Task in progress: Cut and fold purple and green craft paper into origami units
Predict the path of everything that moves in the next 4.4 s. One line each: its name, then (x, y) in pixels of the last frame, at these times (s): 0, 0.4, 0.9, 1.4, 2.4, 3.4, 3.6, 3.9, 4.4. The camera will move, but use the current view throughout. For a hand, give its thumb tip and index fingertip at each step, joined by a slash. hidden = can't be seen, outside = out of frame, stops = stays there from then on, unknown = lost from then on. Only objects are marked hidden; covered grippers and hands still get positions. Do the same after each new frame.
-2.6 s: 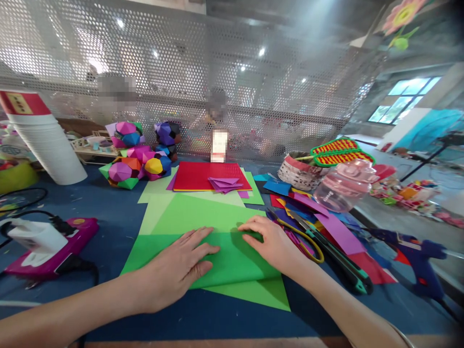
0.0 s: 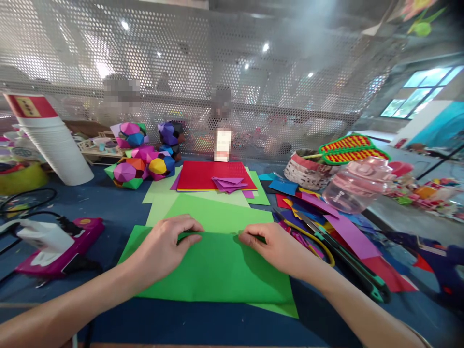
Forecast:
dark green folded paper: (212, 263) (214, 241) (213, 240) (213, 239) (210, 255) stops
left hand: (199, 232)/(203, 236) (194, 222)/(203, 220) (196, 222)/(198, 224) (194, 219)/(194, 224) (196, 222)/(196, 228) (197, 229)/(196, 236) (196, 229)/(196, 235) (196, 229)/(197, 236) (203, 247)/(216, 242)
right hand: (237, 235)/(245, 250) (247, 226)/(247, 231) (246, 229)/(246, 233) (245, 228)/(246, 232) (243, 227)/(246, 237) (236, 232)/(241, 235) stops

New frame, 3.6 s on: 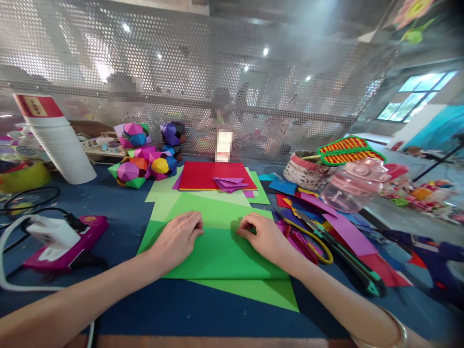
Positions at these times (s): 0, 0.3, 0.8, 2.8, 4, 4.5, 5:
left hand: (199, 227)/(199, 233) (199, 227)/(200, 234) (206, 244)/(219, 239) (197, 260)/(211, 256) (206, 258)/(229, 240) (210, 257)/(232, 241) (240, 251)/(245, 238)
right hand: (238, 230)/(243, 233) (238, 231)/(243, 232) (239, 230)/(244, 233) (185, 244)/(187, 220) (225, 233)/(220, 222) (242, 235)/(238, 233) (243, 235)/(239, 233)

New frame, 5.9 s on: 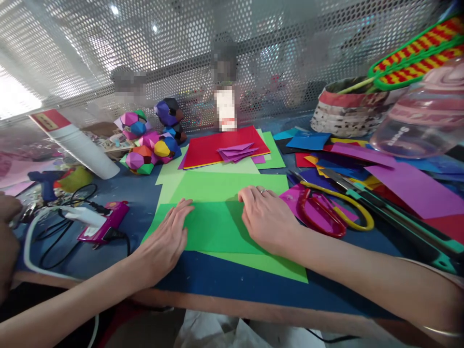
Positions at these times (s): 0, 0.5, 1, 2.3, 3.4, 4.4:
dark green folded paper: (214, 227) (213, 227) (212, 226) (207, 219) (199, 216) (202, 219)
red and yellow handled scissors: (325, 203) (325, 203) (325, 203) (321, 202) (225, 213) (288, 191)
left hand: (185, 230)/(197, 209) (146, 237)/(166, 213) (132, 239)/(152, 216) (198, 232)/(217, 220) (198, 242)/(214, 218) (198, 242)/(214, 218)
right hand: (247, 207)/(243, 205) (246, 206)/(242, 204) (246, 206)/(242, 204) (333, 215)/(328, 197) (205, 216)/(211, 208) (269, 187)/(274, 193)

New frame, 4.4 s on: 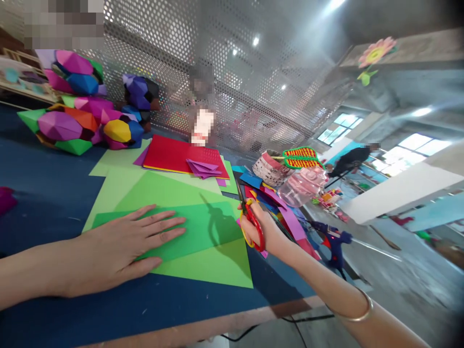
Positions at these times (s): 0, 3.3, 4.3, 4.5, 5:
dark green folded paper: (173, 232) (177, 229) (173, 233) (175, 231) (165, 238)
red and yellow handled scissors: (248, 215) (120, 258) (260, 225) (260, 225) (263, 227)
left hand: (161, 260)/(189, 233) (145, 220)/(164, 206) (151, 247)/(174, 200) (152, 245)/(181, 198) (171, 242)/(186, 195)
right hand: (240, 210)/(239, 215) (90, 269)/(101, 245) (260, 223)/(260, 214) (248, 213)/(244, 201) (210, 228)/(208, 212)

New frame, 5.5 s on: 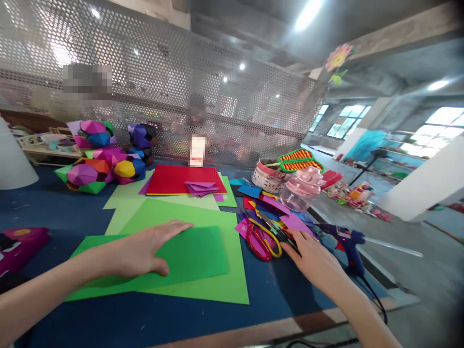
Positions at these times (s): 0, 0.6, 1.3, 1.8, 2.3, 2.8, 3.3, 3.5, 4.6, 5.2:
dark green folded paper: (160, 259) (161, 265) (164, 257) (164, 262) (175, 259) (176, 259) (178, 257) (178, 258) (163, 259) (166, 263)
black and teal utility knife: (283, 237) (286, 265) (279, 295) (279, 294) (279, 289) (277, 283) (274, 285) (274, 287) (267, 291) (261, 286)
left hand: (164, 266)/(190, 224) (193, 242)/(183, 243) (185, 241)/(199, 240) (185, 275)/(199, 240) (203, 241)/(196, 247) (201, 241)/(201, 244) (202, 248)/(217, 227) (202, 250)/(218, 229) (203, 238)/(203, 226) (214, 279)/(238, 267)
right hand: (285, 240)/(285, 232) (293, 278)/(282, 252) (288, 312)/(275, 279) (288, 314)/(275, 280) (291, 308)/(276, 274) (289, 302)/(276, 271) (288, 303)/(271, 273) (288, 303)/(270, 275) (282, 308)/(262, 279) (278, 303)/(246, 275)

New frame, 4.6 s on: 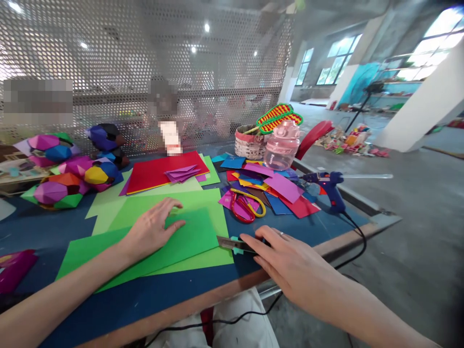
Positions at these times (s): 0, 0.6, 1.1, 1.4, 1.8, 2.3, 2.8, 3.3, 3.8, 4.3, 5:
dark green folded paper: (146, 246) (146, 249) (142, 250) (142, 252) (140, 254) (158, 268) (161, 264) (162, 264) (162, 266) (162, 267) (144, 281)
black and teal utility knife: (248, 247) (243, 245) (243, 251) (244, 251) (245, 257) (272, 258) (275, 266) (270, 271) (257, 287) (252, 292) (247, 292)
left hand: (184, 219)/(184, 208) (199, 251)/(219, 235) (199, 252)/(220, 238) (199, 251)/(218, 238) (199, 251)/(218, 239) (226, 254)/(239, 238) stops
right hand: (261, 258)/(243, 239) (260, 255)/(227, 240) (275, 264)/(231, 246) (274, 266)/(231, 247) (278, 276)/(231, 252) (304, 276)/(258, 253) (313, 289)/(261, 260) (313, 306)/(256, 267) (295, 321)/(246, 279) (293, 343)/(238, 284) (280, 336)/(232, 283)

